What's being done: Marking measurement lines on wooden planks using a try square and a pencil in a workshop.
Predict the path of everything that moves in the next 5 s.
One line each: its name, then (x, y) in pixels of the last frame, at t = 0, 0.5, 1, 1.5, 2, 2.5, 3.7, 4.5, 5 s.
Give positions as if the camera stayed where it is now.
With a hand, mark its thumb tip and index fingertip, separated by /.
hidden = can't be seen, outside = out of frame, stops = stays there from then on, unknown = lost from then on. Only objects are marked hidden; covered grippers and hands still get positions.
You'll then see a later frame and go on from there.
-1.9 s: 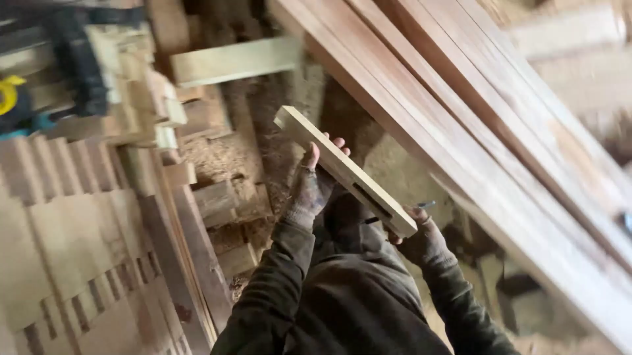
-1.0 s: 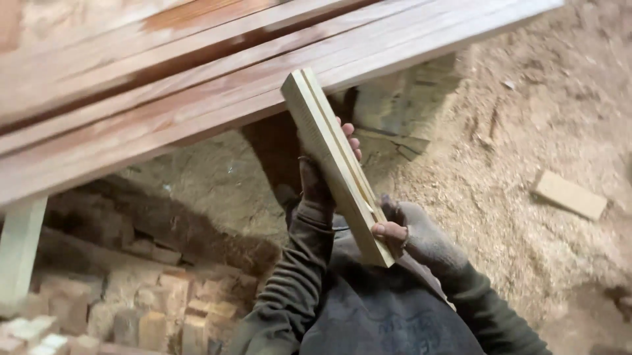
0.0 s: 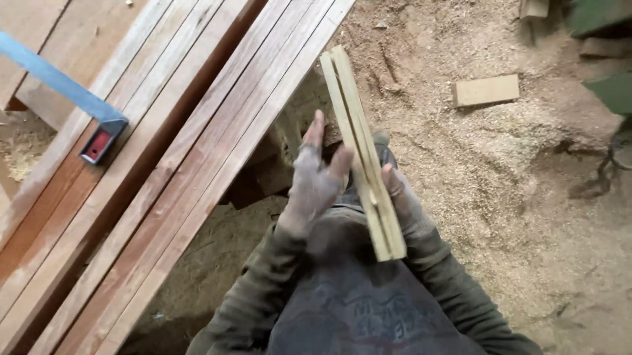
short pale grooved wooden block: (362, 155) (420, 81) (485, 23) (466, 24) (465, 24) outside outside outside outside
dark marking pen: (412, 164) (444, 75) (499, 4) (504, 14) outside outside outside outside outside
left hand: (352, 151)/(319, 112) (441, 129)/(420, 103) (487, 44)/(480, 41) (418, 74)/(383, 69) (470, 6)/(439, 14) (366, 61)/(368, 61) (398, 12)/(400, 19) outside/(393, 11) (316, 96)/(293, 121)
right hand: (379, 147)/(352, 159) (432, 74)/(403, 81) (501, 11)/(490, 45) (468, 50)/(469, 27) outside outside outside outside outside

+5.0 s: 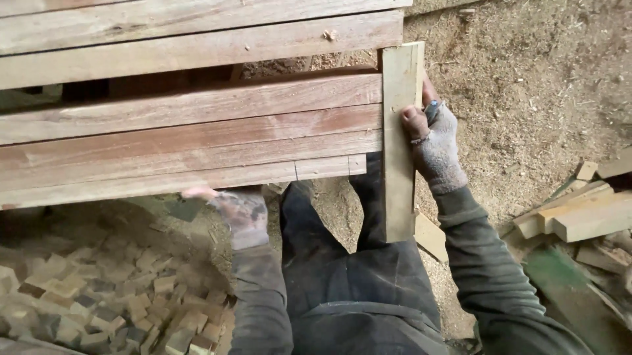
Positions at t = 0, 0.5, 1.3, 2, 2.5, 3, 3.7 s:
dark marking pen: (432, 111) (431, 115) (430, 113) (429, 118) hidden hidden outside
long wooden plank with pencil marks: (153, 185) (163, 187) (142, 186) (153, 182) (124, 133) (124, 133) (72, 136)
left hand: (208, 221)/(185, 197) (210, 181)/(186, 173) (240, 172)/(256, 152) (277, 155)/(280, 161) (145, 206)/(178, 210) outside/(13, 202) outside
right hand: (405, 104)/(423, 67) (402, 111)/(427, 69) (395, 115)/(422, 68) (395, 115)/(421, 69) unknown

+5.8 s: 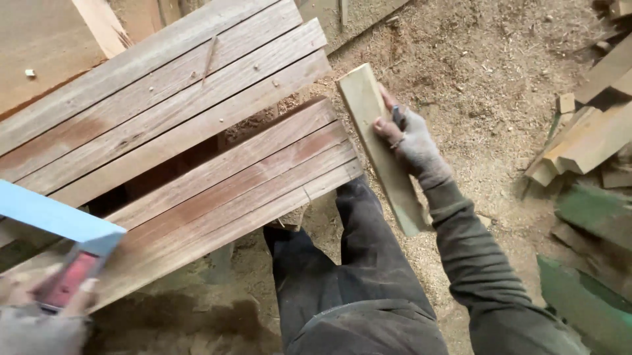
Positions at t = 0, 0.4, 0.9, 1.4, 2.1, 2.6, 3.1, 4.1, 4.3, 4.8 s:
short pale grooved wooden block: (385, 150) (371, 148) (374, 148) (373, 147) (375, 149) (376, 144) (376, 147) (388, 146) (379, 152) (376, 151)
dark marking pen: (398, 116) (385, 119) (388, 122) (389, 120) (388, 120) (392, 116) (392, 120) (408, 119) (395, 125) (392, 125)
try square with red and black handle: (64, 220) (222, 189) (252, 180) (316, 145) (333, 130) (315, 140) (294, 154) (287, 155) (295, 151) (326, 139)
left hand: (92, 281)/(55, 272) (271, 265)/(262, 257) (282, 238)/(275, 236) (316, 211)/(313, 220) (332, 200)/(330, 210) (314, 214)/(311, 219) (299, 225)/(297, 227) (296, 224)/(295, 228) (302, 220)/(299, 224) (322, 210)/(321, 216)
right hand: (376, 121)/(381, 87) (361, 123)/(366, 90) (366, 126)/(369, 93) (365, 122)/(370, 90) (365, 122)/(370, 90) (369, 117)/(373, 86) (364, 129)/(371, 96) (382, 115)/(388, 88) (371, 124)/(376, 95) (369, 125)/(372, 95)

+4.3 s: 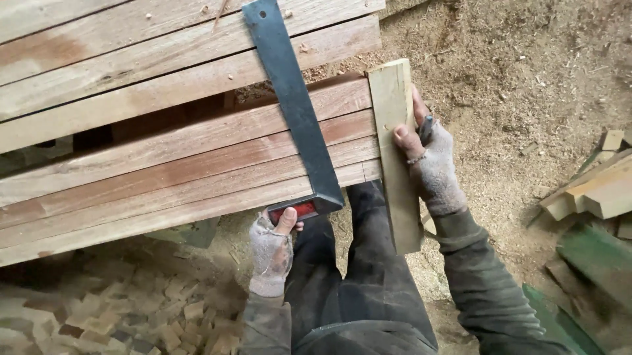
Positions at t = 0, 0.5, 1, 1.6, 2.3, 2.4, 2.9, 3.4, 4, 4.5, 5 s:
dark marking pen: (427, 128) (423, 128) (425, 126) (424, 127) (421, 124) (418, 124) (426, 121) (502, 44) (447, 57) (431, 114) (427, 113)
try square with red and black handle: (302, 128) (341, 122) (354, 116) (287, 136) (172, 42) (168, 43) (174, 42) stops
left hand: (292, 208)/(289, 210) (318, 201)/(314, 207) (328, 197)/(325, 203) (281, 216)/(281, 219) (125, 77)/(145, 102) (129, 88)/(109, 129) (410, 213)/(389, 206) (394, 204)/(381, 202) (405, 185)/(390, 204) (408, 192)/(399, 192) (146, 131)/(104, 92)
right hand: (398, 120)/(413, 85) (395, 121)/(409, 84) (399, 120)/(413, 84) (396, 123)/(412, 86) (391, 123)/(406, 83) (392, 122)/(405, 86) (402, 110)/(407, 83) (513, 17)/(491, 21) (452, 40)/(439, 53) (407, 85)/(402, 85) (402, 81)/(389, 96)

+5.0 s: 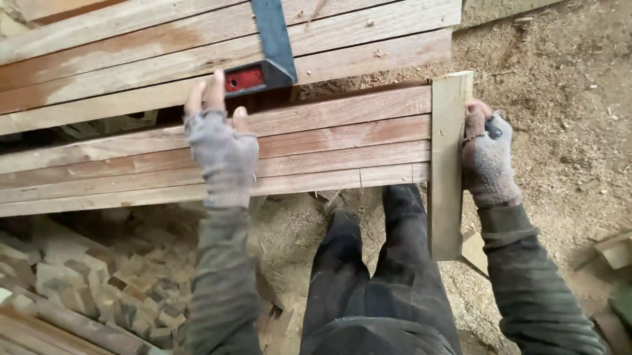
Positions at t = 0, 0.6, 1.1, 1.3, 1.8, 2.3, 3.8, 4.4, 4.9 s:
short pale grooved wooden block: (448, 166) (451, 167) (455, 163) (456, 163) (454, 164) (453, 163) (180, 77) (134, 80) hidden
dark marking pen: (492, 128) (490, 131) (497, 131) (497, 130) (496, 132) (495, 132) (132, 26) (72, 34) hidden
try square with red and black handle: (274, 35) (294, 121) (396, 128) (400, 122) (409, 122) (410, 121) (54, 51) (106, 15) (106, 15)
left hand: (239, 109)/(219, 72) (302, 207)/(294, 195) (370, 205)/(363, 198) (360, 200)/(353, 196) (367, 197)/(359, 198) (367, 196)/(361, 200) outside/(8, 134) outside (208, 324)/(206, 330)
right hand: (472, 94)/(455, 107) (473, 98)/(457, 112) (474, 93)/(455, 110) (473, 94)/(456, 109) (472, 95)/(456, 101) (473, 98)/(458, 100) (166, 69)/(157, 50) (80, 87)/(83, 60) (109, 182)/(124, 194)

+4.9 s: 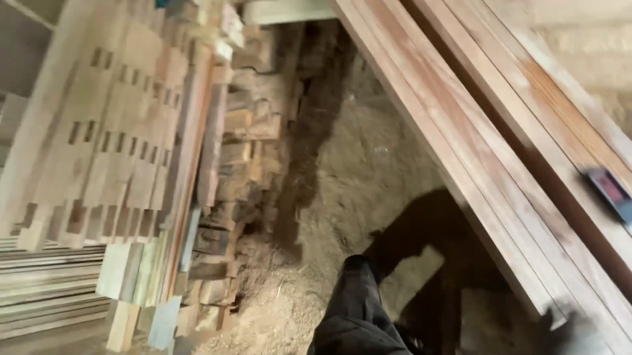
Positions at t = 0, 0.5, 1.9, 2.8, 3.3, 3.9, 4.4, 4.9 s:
left hand: (286, 302)/(276, 299) (249, 166)/(247, 167) outside outside (231, 30)/(228, 35) (199, 27)/(206, 32) outside outside

